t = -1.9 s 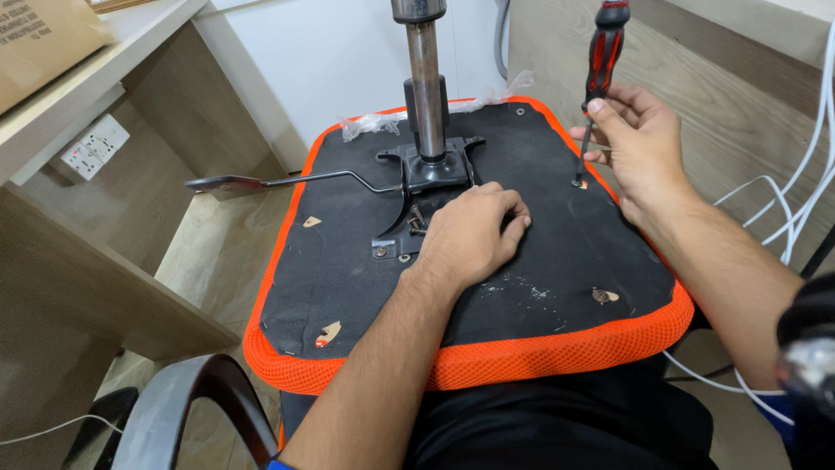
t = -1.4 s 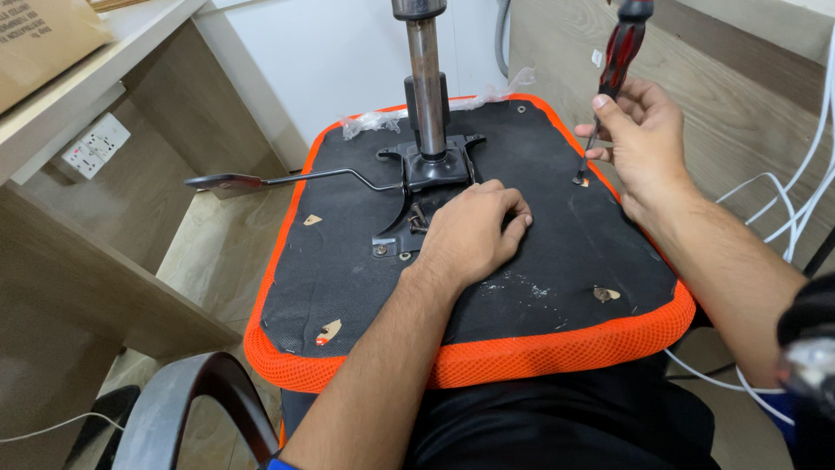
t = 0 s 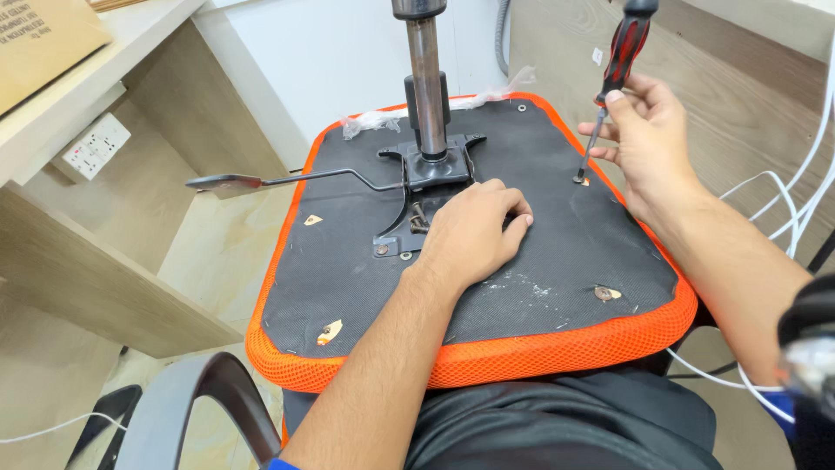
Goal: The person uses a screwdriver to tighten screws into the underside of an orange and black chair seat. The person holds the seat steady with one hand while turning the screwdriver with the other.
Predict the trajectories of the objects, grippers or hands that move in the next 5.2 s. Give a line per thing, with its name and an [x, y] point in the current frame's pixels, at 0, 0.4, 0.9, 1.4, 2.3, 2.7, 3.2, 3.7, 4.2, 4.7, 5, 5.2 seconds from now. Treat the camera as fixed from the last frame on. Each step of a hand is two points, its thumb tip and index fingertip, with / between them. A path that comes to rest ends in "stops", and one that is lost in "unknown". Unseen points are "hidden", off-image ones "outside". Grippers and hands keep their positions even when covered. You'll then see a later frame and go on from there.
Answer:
left hand: [525, 220]/[522, 218] [526, 222]/[523, 219] [530, 219]/[526, 218] [604, 219]/[580, 178] [609, 221]/[585, 181] [608, 221]/[586, 183] [608, 223]/[590, 191] [605, 221]/[596, 190] [601, 222]/[598, 197] [601, 218]/[590, 187] [599, 220]/[594, 194] [599, 221]/[598, 200]
right hand: [611, 92]/[614, 80] [596, 100]/[606, 93] [603, 99]/[614, 88] [608, 94]/[624, 84] [621, 89]/[618, 79] [611, 98]/[617, 85] [609, 94]/[616, 82] [613, 98]/[618, 80] [609, 93]/[615, 88] [609, 95]/[612, 85] [602, 99]/[614, 89] [608, 95]/[610, 83]

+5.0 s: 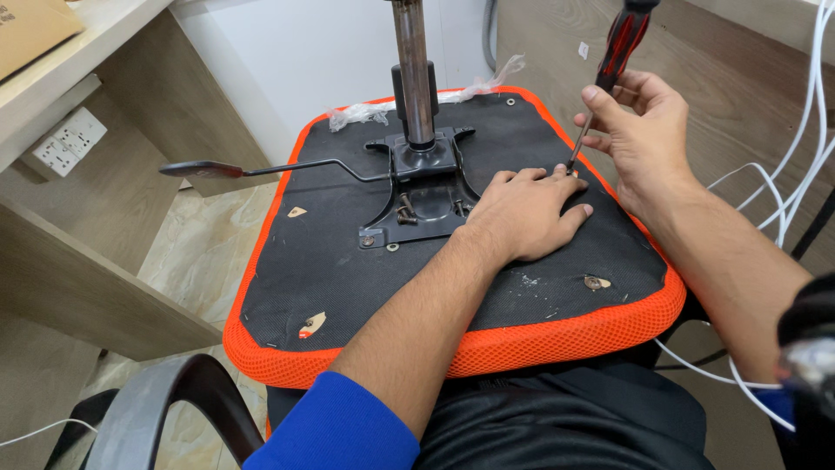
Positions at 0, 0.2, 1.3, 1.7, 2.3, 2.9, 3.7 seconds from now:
right hand: [590, 91]/[602, 81] [596, 86]/[598, 75] [600, 82]/[598, 78] [595, 88]/[607, 79] [593, 88]/[600, 82] [601, 90]/[622, 75] [592, 92]/[602, 84]

